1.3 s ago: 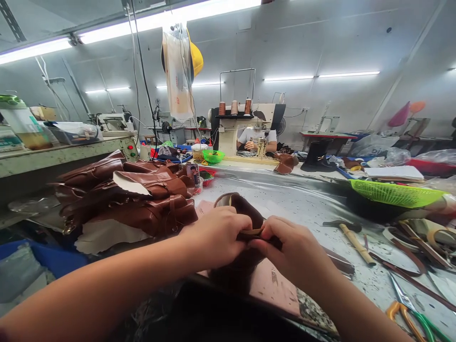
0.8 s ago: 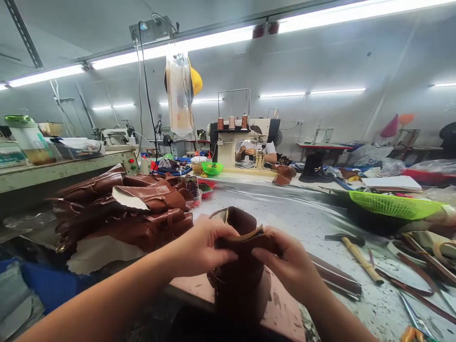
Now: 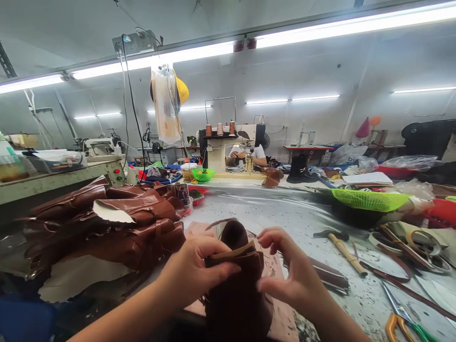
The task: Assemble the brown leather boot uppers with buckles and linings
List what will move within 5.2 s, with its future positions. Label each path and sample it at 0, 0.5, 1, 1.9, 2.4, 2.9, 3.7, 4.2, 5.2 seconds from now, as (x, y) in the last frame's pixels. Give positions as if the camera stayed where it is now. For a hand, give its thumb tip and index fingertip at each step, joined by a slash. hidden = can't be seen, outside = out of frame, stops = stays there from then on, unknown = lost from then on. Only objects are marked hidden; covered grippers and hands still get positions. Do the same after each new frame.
brown leather boot upper: (237, 294) (245, 300) (277, 297) (282, 305) (272, 303) (273, 304) (269, 305) (268, 298) (259, 284)
left hand: (234, 267)/(236, 266) (243, 271)/(242, 272) (275, 278)/(268, 261) (279, 318)/(267, 303) (265, 291)/(253, 278) unknown
right hand: (248, 280)/(256, 253) (266, 267)/(274, 271) (302, 284)/(310, 291) (301, 302)/(323, 314) (313, 300)/(322, 314) (323, 293)/(317, 304) (300, 292)/(300, 289) (293, 282)/(304, 283) (281, 257)/(294, 266)

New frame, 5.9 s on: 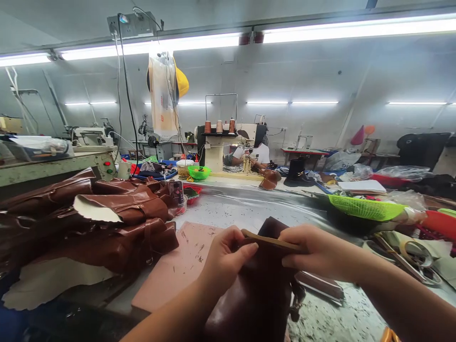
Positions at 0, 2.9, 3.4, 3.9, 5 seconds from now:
brown leather boot upper: (256, 294) (269, 271) (241, 291) (241, 284) (248, 288)
left hand: (259, 245)/(242, 251) (212, 264)/(205, 270) (202, 301)/(208, 301) (216, 323)/(225, 287) (218, 325)/(233, 293)

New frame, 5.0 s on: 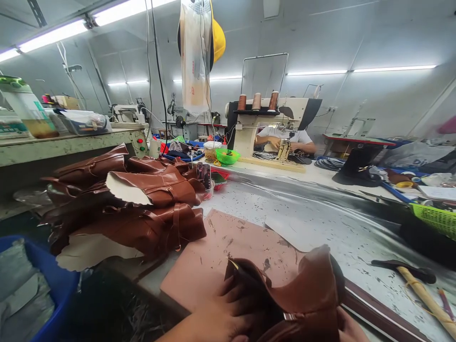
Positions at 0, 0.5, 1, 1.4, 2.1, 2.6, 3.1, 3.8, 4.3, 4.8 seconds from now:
brown leather boot upper: (292, 306) (287, 310) (290, 325) (285, 322) (277, 299) (276, 304) (270, 290) (277, 288) (274, 296) (277, 303)
left hand: outside/(274, 310) outside/(270, 317) outside/(263, 319) (239, 329)/(253, 306) (231, 291)/(241, 283) (231, 295)/(240, 284) (230, 281)/(238, 275) (231, 279)/(241, 273) (231, 290)/(242, 283) (231, 292)/(242, 286)
right hand: (311, 301)/(305, 297) (319, 301)/(314, 286) unknown

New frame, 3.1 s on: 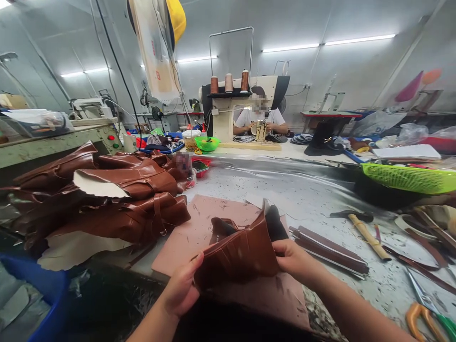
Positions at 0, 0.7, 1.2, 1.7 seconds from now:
brown leather boot upper: (239, 252) (245, 249) (242, 255) (245, 260)
right hand: (257, 264)/(257, 272) (281, 271)/(276, 271) (268, 277)/(286, 285) (273, 281)/(269, 281)

